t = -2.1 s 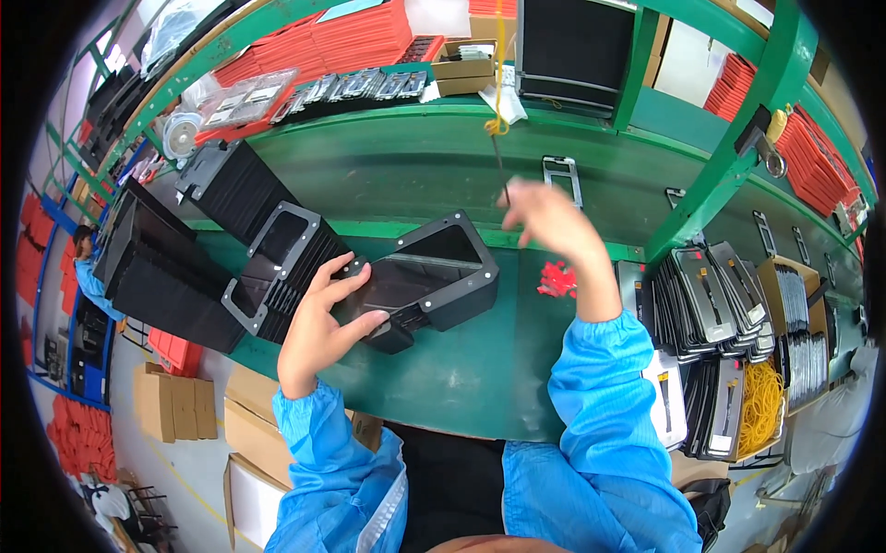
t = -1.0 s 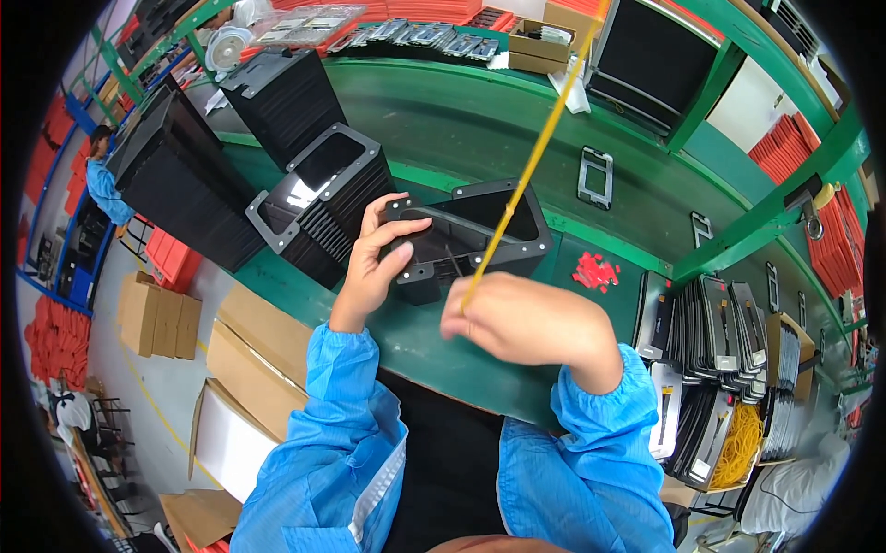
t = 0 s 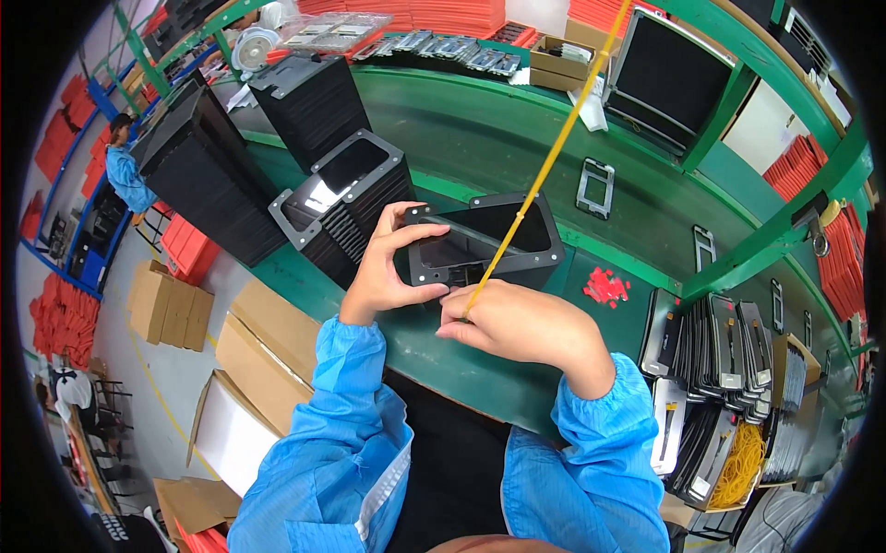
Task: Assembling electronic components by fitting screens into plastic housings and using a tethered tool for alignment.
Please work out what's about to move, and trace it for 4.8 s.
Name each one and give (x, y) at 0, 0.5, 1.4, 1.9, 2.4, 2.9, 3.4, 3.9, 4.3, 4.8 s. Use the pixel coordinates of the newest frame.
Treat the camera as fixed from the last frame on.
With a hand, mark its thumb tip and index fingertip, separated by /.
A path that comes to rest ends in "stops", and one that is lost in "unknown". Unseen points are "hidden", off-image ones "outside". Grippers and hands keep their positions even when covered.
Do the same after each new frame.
thin metal tool on yellow tether: (460, 289) (523, 227) (617, 133) (613, 142) stops
black tray with fitted screen: (482, 242) (480, 236) (330, 177) stops
silver phone housing frame: (595, 188) (595, 188) (595, 188) (572, 192) (558, 168) (478, 242) (480, 243) (490, 244) stops
phone screen with silver back: (662, 329) (662, 329) (662, 329) (662, 329) (662, 329) (662, 329) (662, 329) (654, 306) (609, 303) (527, 350)
left hand: (442, 293)/(445, 232) (437, 288)/(444, 228) (307, 230)/(292, 193) (310, 237)/(290, 201) (315, 233)/(292, 196) (319, 233)/(297, 195) (321, 231)/(278, 193) (370, 319)/(373, 323) (494, 375)/(499, 323) (525, 388)/(533, 329)
right hand: (443, 336)/(456, 331) (458, 322)/(460, 322) (601, 138)/(592, 138) (573, 185)/(579, 178) (577, 177)/(584, 187) (502, 236)/(518, 232) (507, 239)/(517, 237) (640, 319)/(661, 297) (611, 327)/(627, 299) (550, 328)/(545, 313)

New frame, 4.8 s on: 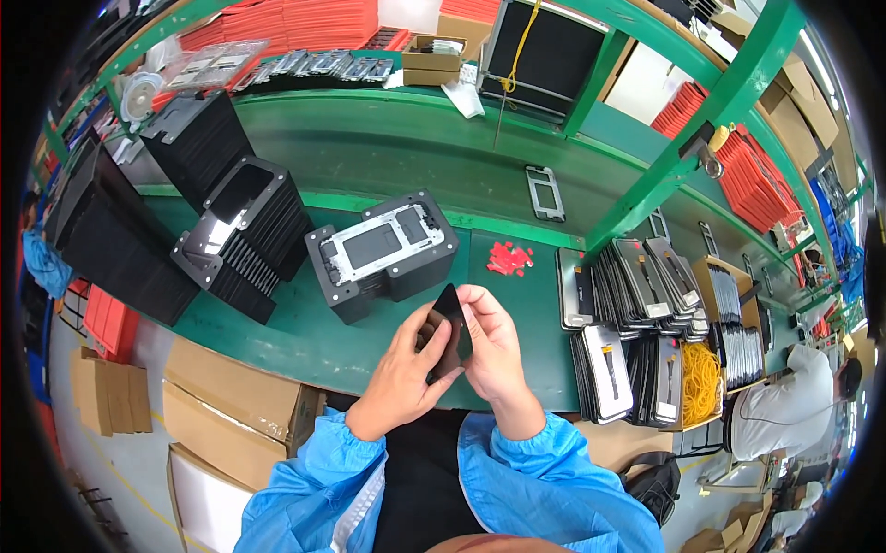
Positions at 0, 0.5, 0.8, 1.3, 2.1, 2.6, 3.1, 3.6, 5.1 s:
phone screen with silver back: (444, 333) (427, 331) (416, 334) (394, 305) (395, 221) (394, 231) (391, 235) (381, 243) (377, 241)
left hand: (457, 371)/(445, 312) (442, 362)/(428, 299) (433, 361)/(419, 301) (358, 317)/(406, 293) (376, 255)/(362, 189) (383, 263)/(368, 188) (377, 271)/(361, 197) (330, 283)/(319, 233) (353, 303)/(341, 245)
right hand: (461, 308)/(452, 296) (449, 283)/(447, 288) (476, 277)/(466, 282) (452, 270)/(443, 257) (442, 181)/(439, 187) (419, 219)/(422, 223) (414, 228)/(421, 227) (415, 229)/(422, 236) (367, 309)/(384, 323)

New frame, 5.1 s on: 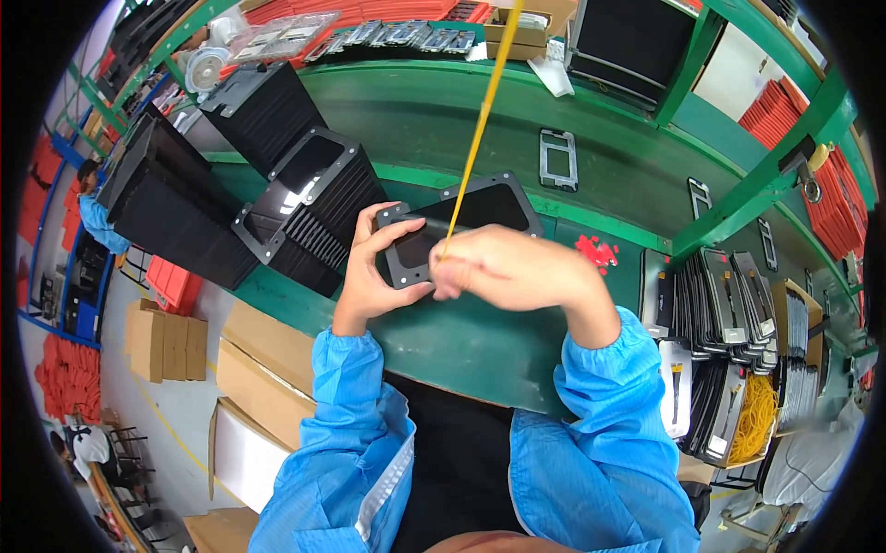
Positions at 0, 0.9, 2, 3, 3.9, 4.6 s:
black plastic tray: (458, 229) (299, 183) (297, 186) (301, 183) (292, 187) (292, 187)
silver phone housing frame: (558, 159) (558, 159) (456, 231) (479, 235) stops
phone screen with silver back: (458, 227) (301, 178) (294, 183) (300, 180) (291, 184) (291, 184)
phone screen with silver back: (656, 288) (656, 288) (656, 288) hidden (544, 270) (459, 301)
left hand: (427, 287)/(419, 225) (281, 239)/(245, 196) (288, 236)/(241, 194) (271, 230)/(233, 195) (453, 345)/(414, 255) (391, 311)/(504, 296)
right hand: (440, 301)/(457, 316) (562, 108)/(545, 114) (481, 212)/(492, 209) (598, 216)/(625, 208) (541, 214)/(528, 204) (511, 240)/(456, 213)

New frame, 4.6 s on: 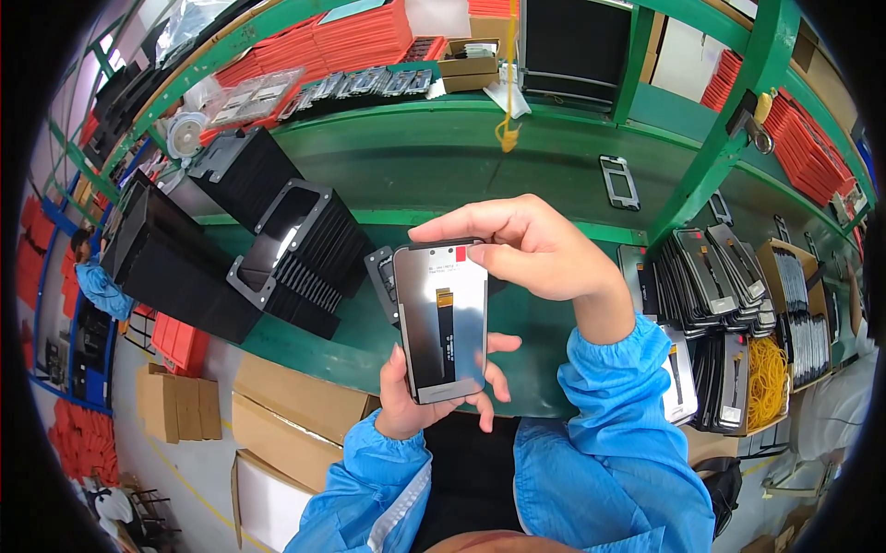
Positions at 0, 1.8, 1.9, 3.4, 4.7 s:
phone screen with silver back: (442, 321) (420, 249) (425, 252) (445, 260) (435, 265)
left hand: (379, 336)/(482, 310) (413, 287)/(382, 231) (419, 285)/(390, 229) (431, 284)/(407, 222) (404, 303)/(403, 266)
right hand: (472, 257)/(420, 241) (506, 210)/(500, 212) (505, 208)/(501, 211) (475, 247)/(492, 256) (434, 312)/(465, 327)

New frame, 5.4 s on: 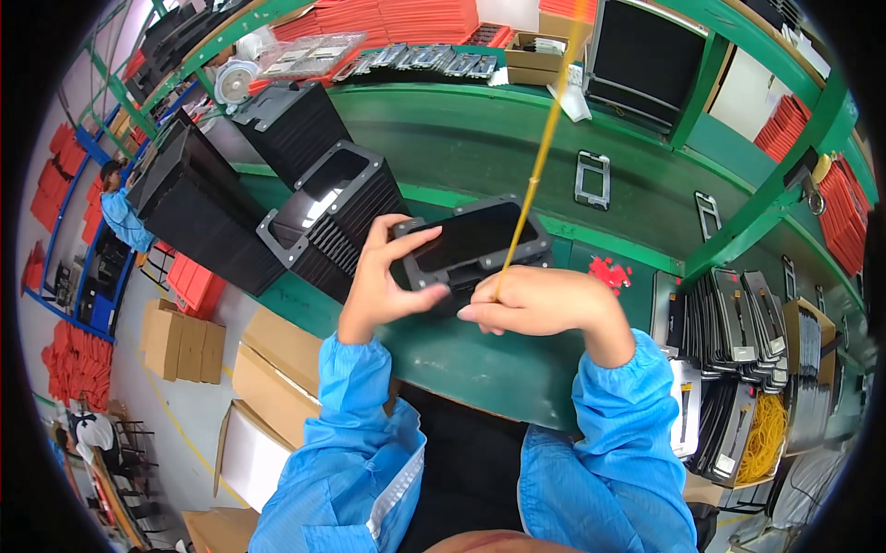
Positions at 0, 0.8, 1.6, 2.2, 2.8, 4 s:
thin metal tool on yellow tether: (487, 297) (594, 142) stops
black plastic tray: (471, 246) (311, 197) (314, 200) (319, 201) (312, 197) (312, 197)
silver phone housing frame: (592, 180) (592, 180) (547, 157) (464, 251) (472, 248) (473, 248)
phone screen with silver back: (469, 242) (312, 193) (313, 197) (318, 199) (311, 194) (311, 194)
phone screen with silver back: (666, 310) (666, 310) (666, 310) (666, 310) (666, 310) (646, 275)
left hand: (433, 299)/(434, 237) (294, 249)/(273, 209) (297, 248)/(269, 211) (302, 249)/(273, 211) (453, 293)/(430, 254) (465, 320)/(476, 303)
right hand: (463, 312)/(498, 327) (584, 141)/(586, 143) (560, 167)/(574, 174) (498, 251)/(507, 249) (499, 269)/(500, 265) (604, 278)/(626, 256)

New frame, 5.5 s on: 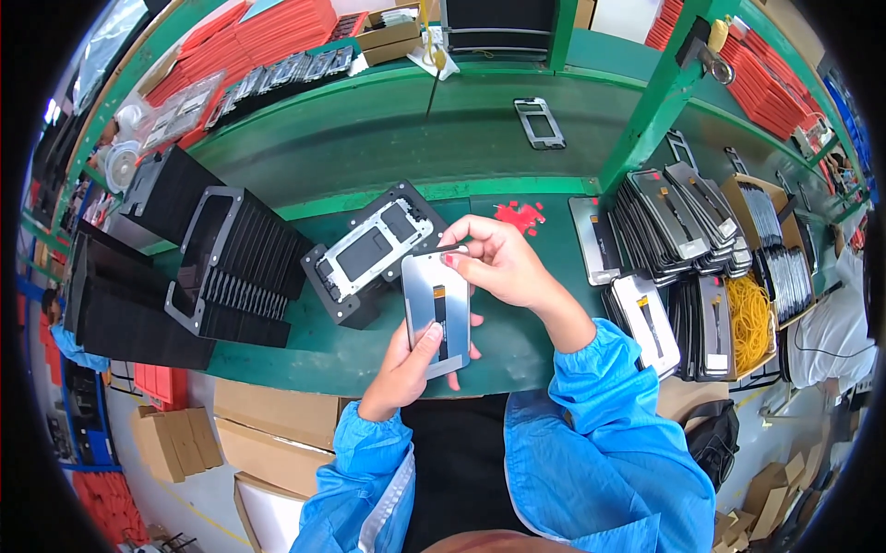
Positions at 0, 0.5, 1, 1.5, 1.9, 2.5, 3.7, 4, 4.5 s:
thin metal tool on yellow tether: (432, 94) (432, 94) (432, 94) (432, 94) (432, 94) (432, 94) (346, 372) (366, 362) (382, 286)
phone screen with silver back: (438, 311) (458, 336) (391, 290) (358, 246) (386, 225) (382, 236) (379, 246) (379, 246) (372, 241)
left hand: (436, 323)/(456, 299) (430, 339)/(468, 331) (351, 308)/(401, 280) (361, 278)/(320, 222) (385, 251)/(353, 196) (383, 268)/(346, 207) (350, 289)/(344, 252) (353, 303)/(344, 256) (359, 309)/(342, 247)
right hand: (449, 264)/(438, 252) (514, 198)/(513, 192) (433, 314)/(408, 300) (449, 187)/(421, 170) (427, 185)/(399, 168) (415, 224)/(395, 167) (354, 379)/(358, 378) (370, 355)/(382, 352) (392, 308)/(404, 310)

